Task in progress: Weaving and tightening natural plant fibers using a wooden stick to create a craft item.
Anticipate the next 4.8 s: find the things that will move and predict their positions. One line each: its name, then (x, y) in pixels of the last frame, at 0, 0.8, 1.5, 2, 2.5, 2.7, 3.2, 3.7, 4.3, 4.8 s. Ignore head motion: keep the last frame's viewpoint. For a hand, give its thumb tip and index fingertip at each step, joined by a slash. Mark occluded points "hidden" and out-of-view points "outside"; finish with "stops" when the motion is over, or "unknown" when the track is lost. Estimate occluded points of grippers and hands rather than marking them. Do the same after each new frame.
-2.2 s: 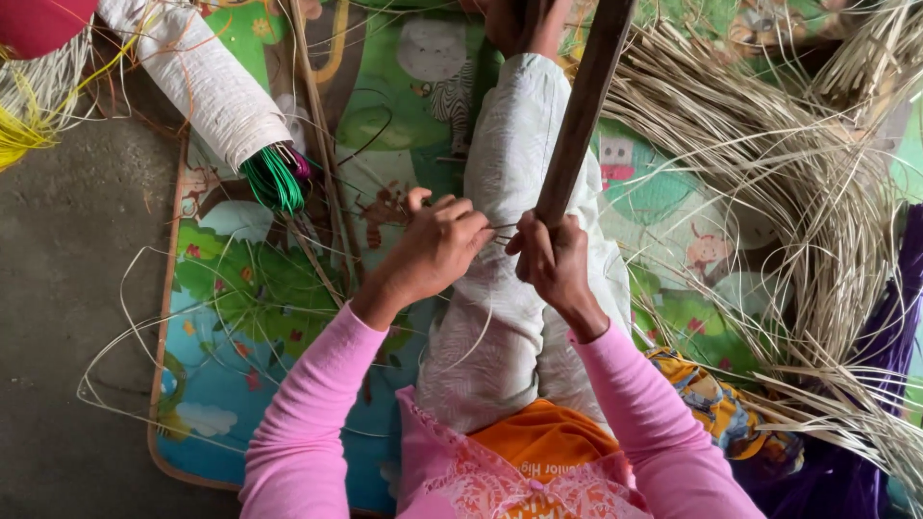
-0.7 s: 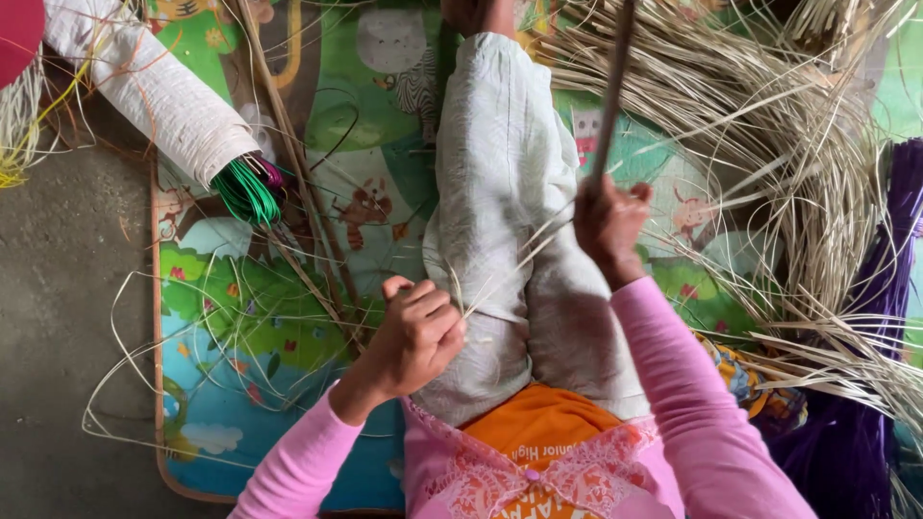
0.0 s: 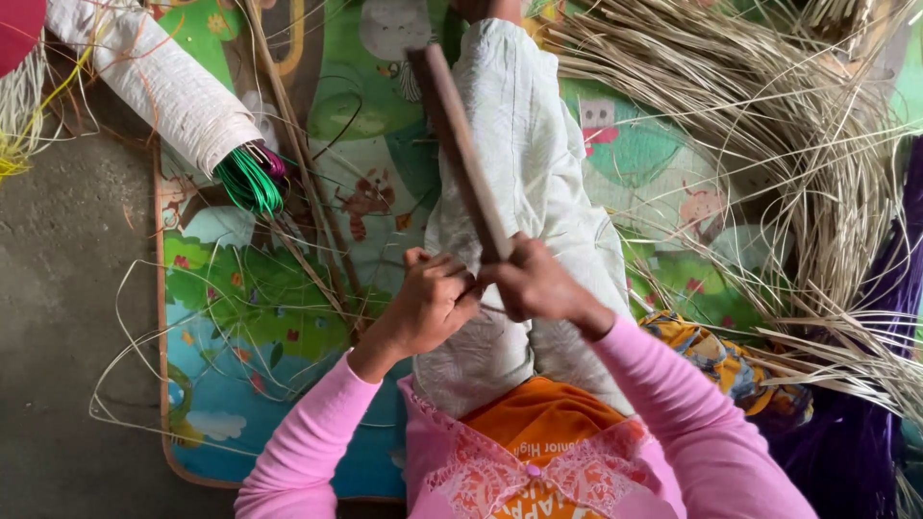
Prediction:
dark flat wooden stick: (461, 156) (699, 86) (445, 182) (693, 92) (536, 133) (506, 147) (490, 153) (712, 110) (484, 158) (687, 103)
small bunch of pale fiber strips: (487, 303) (539, 269) (481, 300) (533, 282) (522, 272) (514, 282) (502, 283) (532, 293) (503, 302) (529, 279)
left hand: (484, 284)/(461, 303) (459, 328)/(432, 348) (488, 298)/(467, 318) (461, 344)/(432, 362) (490, 280)/(510, 244) (520, 279)/(527, 281) (509, 283)/(501, 294) (484, 324)/(476, 340) (497, 301)/(491, 319) (464, 333)/(455, 351)
right hand: (492, 269)/(493, 278) (657, 169)/(660, 172) (477, 272)/(484, 272) (653, 172)/(646, 164) (547, 233)/(550, 240) (528, 250)/(523, 244) (515, 242)/(521, 247) (669, 177)/(672, 196) (507, 245)/(516, 258) (651, 172)/(645, 181)

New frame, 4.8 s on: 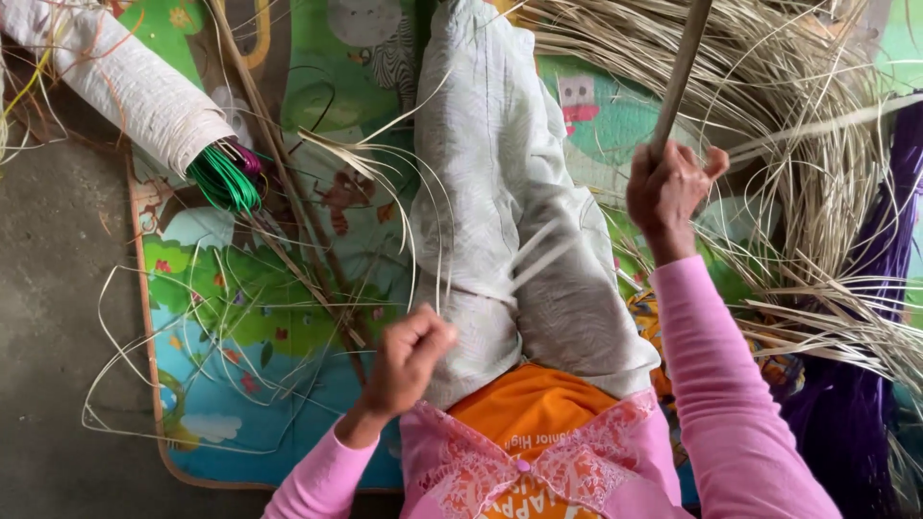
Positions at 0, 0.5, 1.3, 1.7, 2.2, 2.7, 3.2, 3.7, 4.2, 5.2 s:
dark flat wooden stick: (681, 75) (436, 212) (481, 132) (454, 153) (627, 82) (443, 169) (501, 129) (725, 74) (449, 173) (558, 128)
small bunch of pale fiber strips: (522, 271) (461, 299) (484, 282) (475, 296) (485, 265) (549, 250) (508, 268) (576, 236) (475, 288) (498, 270)
left hand: (455, 332)/(447, 351) (458, 286)/(458, 301) (468, 301)/(463, 312) (470, 316)/(461, 335) (372, 356)/(366, 357) (475, 287)/(474, 289) (494, 292)/(493, 305) (464, 320)/(462, 338) (475, 293)/(472, 306) (452, 305)/(456, 318)
right hand: (646, 151)/(640, 161) (466, 260)/(475, 262) (506, 240)/(505, 256) (484, 237)/(489, 241) (609, 157)/(606, 167) (474, 259)/(481, 260) (521, 221)/(526, 227) (674, 132)/(683, 141) (474, 272)/(484, 278) (555, 215)/(547, 216)

